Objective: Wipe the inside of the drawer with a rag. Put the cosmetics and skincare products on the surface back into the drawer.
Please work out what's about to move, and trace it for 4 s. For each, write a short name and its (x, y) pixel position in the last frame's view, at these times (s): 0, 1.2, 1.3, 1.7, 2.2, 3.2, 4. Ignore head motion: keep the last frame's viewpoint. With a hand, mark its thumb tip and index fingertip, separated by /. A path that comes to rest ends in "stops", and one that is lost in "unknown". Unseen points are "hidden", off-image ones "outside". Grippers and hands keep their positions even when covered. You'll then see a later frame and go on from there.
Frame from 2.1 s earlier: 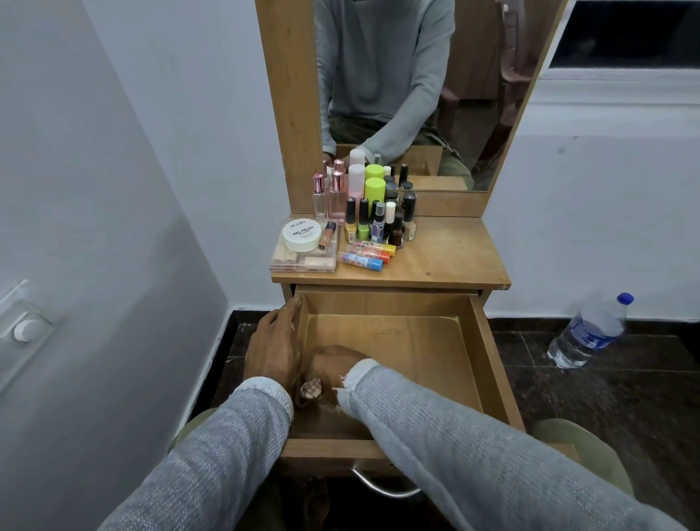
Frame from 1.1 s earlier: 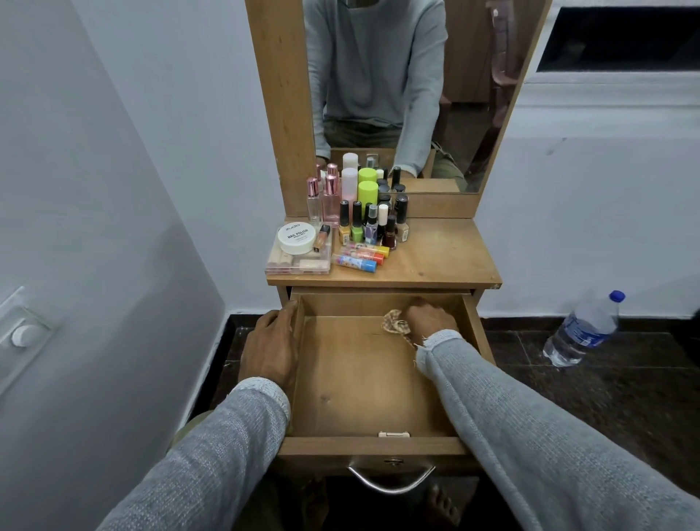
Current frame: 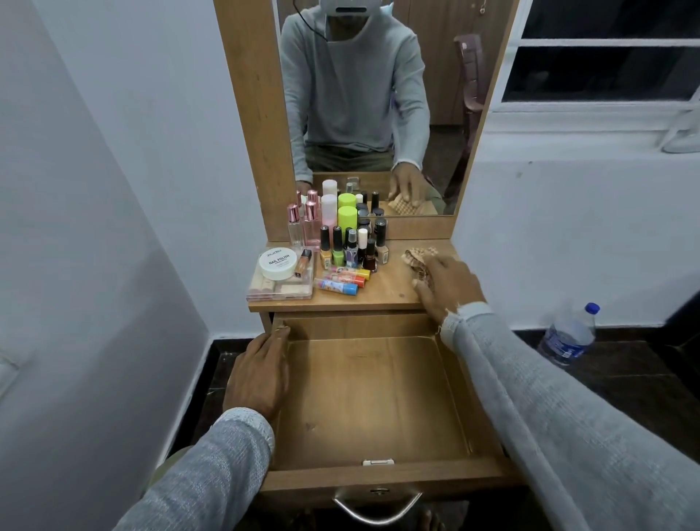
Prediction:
checkered rag: (419, 261) (418, 246) (415, 245) hidden hidden (431, 258) (431, 258)
beige nail polish with black cap: (382, 250) (382, 250) (382, 250) (382, 250) (384, 248) (360, 321) (334, 370)
yellow nail polish with black cap: (325, 251) (325, 251) (325, 251) (325, 251) (325, 251) (310, 248) (323, 372)
left hand: (283, 353)/(285, 332) (282, 350)/(284, 330) (282, 352)/(285, 329) (283, 372)/(289, 337) (301, 263)/(300, 247) (311, 226)/(306, 220) (323, 356)/(318, 349)
right hand: (416, 280)/(425, 261) (413, 265)/(424, 241) (414, 260)/(422, 239) (391, 232)/(389, 221) (389, 231)/(383, 225) (367, 304)/(358, 293) (333, 358)/(328, 353)

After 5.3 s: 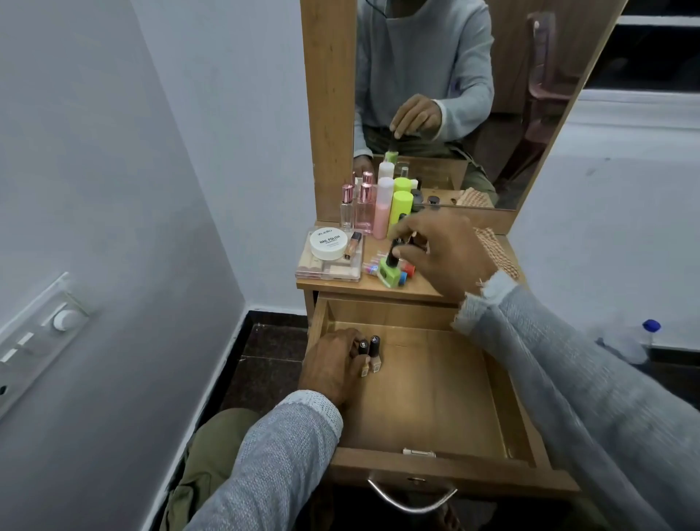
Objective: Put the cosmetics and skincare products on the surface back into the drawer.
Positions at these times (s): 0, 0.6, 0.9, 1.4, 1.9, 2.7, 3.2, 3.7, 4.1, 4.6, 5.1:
beige nail polish with black cap: (375, 357) (375, 357) (375, 357) (373, 355) (346, 347) (337, 329) (336, 326) stops
yellow nail polish with black cap: (363, 359) (362, 361) (362, 361) (361, 358) (341, 356) (335, 338) stops
green nail polish with black cap: (390, 269) (384, 351) (385, 350) (383, 348) (354, 340) (343, 323) (342, 320) stops
left hand: (365, 352)/(366, 336) (358, 355)/(362, 336) (354, 350)/(360, 328) (322, 328)/(326, 313) (318, 334)/(317, 311) (318, 334)/(314, 309) (319, 333)/(316, 309) (320, 328)/(318, 309) (324, 324)/(321, 308) (328, 320)/(327, 307) (355, 285)/(353, 279)
right hand: (392, 247)/(388, 237) (386, 337)/(379, 329) (388, 351)/(385, 322) (354, 376)/(381, 345) (337, 375)/(345, 343) (329, 347)/(339, 325) unknown

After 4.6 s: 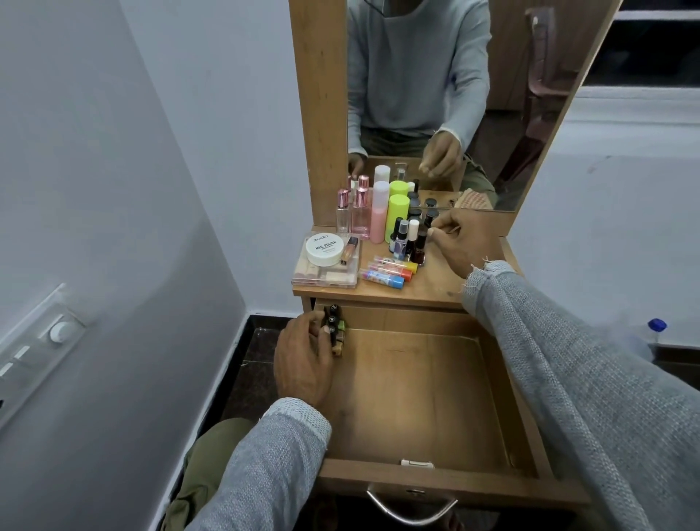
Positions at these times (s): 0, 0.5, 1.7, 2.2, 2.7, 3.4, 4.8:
dark brown nail polish with black cap: (419, 251) (418, 252) (380, 358) (380, 364) stops
dark nail polish with white cap: (411, 239) (411, 239) (411, 239) (419, 241) (395, 345) (392, 355) (392, 355)
pale lavender nail polish with black cap: (395, 237) (395, 237) (395, 237) (395, 237) (395, 237) (395, 237) (439, 207)
left hand: (324, 327)/(323, 314) (351, 292)/(348, 286) (389, 358)/(386, 351) (388, 367)/(384, 358) (384, 372)/(385, 358) (382, 372)/(384, 359) (367, 372)/(379, 357)
right hand: (431, 229)/(431, 228) (417, 237)/(420, 233) (422, 230)/(419, 208) (422, 236)/(423, 233) (401, 340)/(396, 336) (402, 341)/(390, 325) (455, 193)/(452, 185)

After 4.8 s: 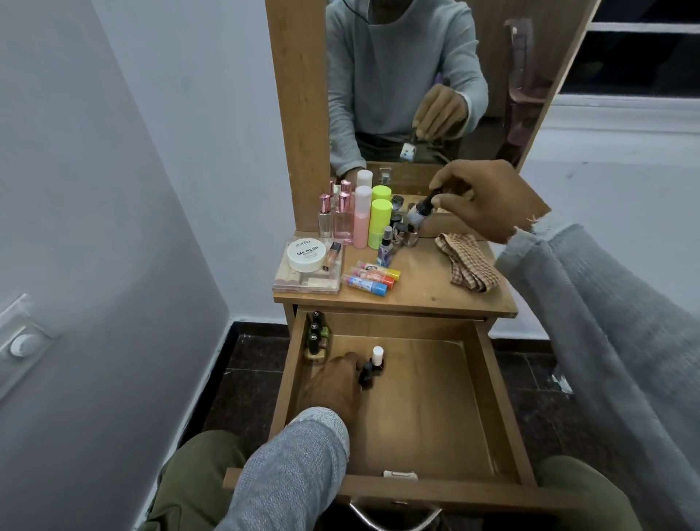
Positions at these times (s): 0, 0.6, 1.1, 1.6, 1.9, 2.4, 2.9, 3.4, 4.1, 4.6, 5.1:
pale lavender nail polish with black cap: (420, 211) (402, 357) (394, 355) (393, 354) (394, 355) (389, 357) (390, 357) (386, 357) (384, 354) (383, 352) (380, 350)
left hand: (351, 379)/(363, 364) (362, 385)/(366, 376) (360, 381)/(368, 367) (361, 385)/(369, 368) (361, 381)/(364, 368) (370, 387)/(368, 374) (375, 390)/(370, 373) (371, 389)/(367, 372) (365, 387)/(367, 371) (351, 391)/(355, 384) (359, 386)/(359, 382)
right hand: (436, 197)/(433, 189) (408, 344)/(403, 342) (401, 349)/(393, 333) (406, 371)/(396, 357) (409, 365)/(401, 367) (400, 368)/(394, 366) (396, 368)/(392, 366) (383, 382)/(391, 376) (377, 390)/(379, 370) (373, 392)/(377, 368) (379, 388)/(380, 357)

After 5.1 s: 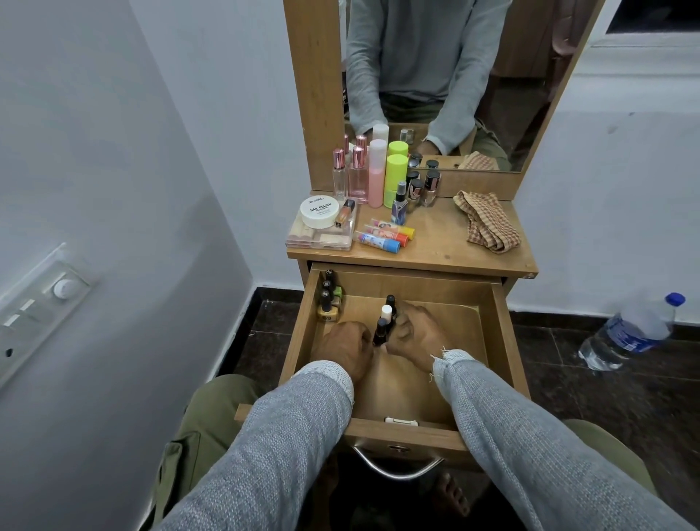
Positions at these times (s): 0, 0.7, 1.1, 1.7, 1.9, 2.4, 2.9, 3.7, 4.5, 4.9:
dark brown nail polish with black cap: (381, 333) (375, 336) (367, 313) (377, 314) (377, 315) (376, 319) (378, 320) (380, 316) (369, 308) (356, 294)
dark nail polish with white cap: (386, 317) (387, 327) (385, 334) (382, 341) (380, 342) (379, 341) (381, 338) (379, 329) (370, 320) (356, 306)
pale lavender nail polish with black cap: (392, 309) (394, 314) (388, 321) (390, 330) (390, 330) (405, 340) (392, 351) (383, 344) (370, 337) (354, 320)
left hand: (369, 342)/(370, 338) (379, 349)/(373, 340) (368, 321)/(361, 314) (369, 320)/(368, 314) (366, 327)/(368, 319) (362, 332)/(366, 321) (373, 338)/(369, 330) (365, 339)/(369, 335) (368, 343)/(368, 339) (349, 337)/(346, 336)
right hand: (389, 345)/(392, 316) (403, 333)/(386, 310) (396, 342)/(383, 324) (381, 357)/(389, 334) (380, 360)/(389, 324) (389, 353)/(402, 334) (390, 371)/(391, 334) (383, 347)/(388, 347) (379, 350)/(371, 342) (359, 327)/(356, 325)

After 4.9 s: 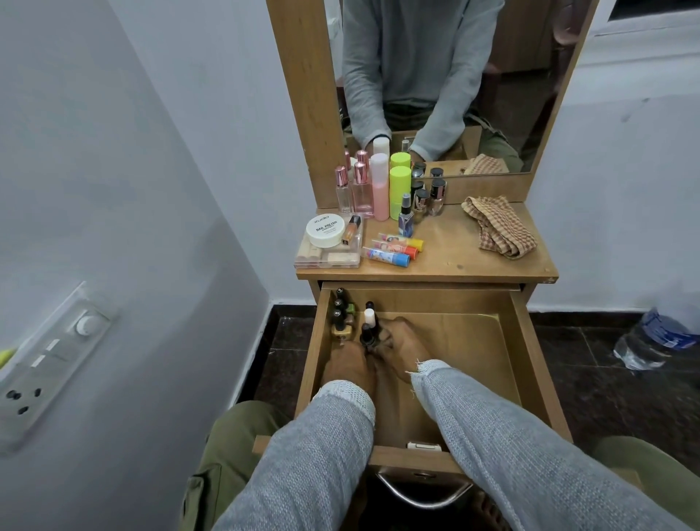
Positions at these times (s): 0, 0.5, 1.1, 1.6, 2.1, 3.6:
right hand: (374, 344)/(371, 342) (383, 339)/(362, 337) stops

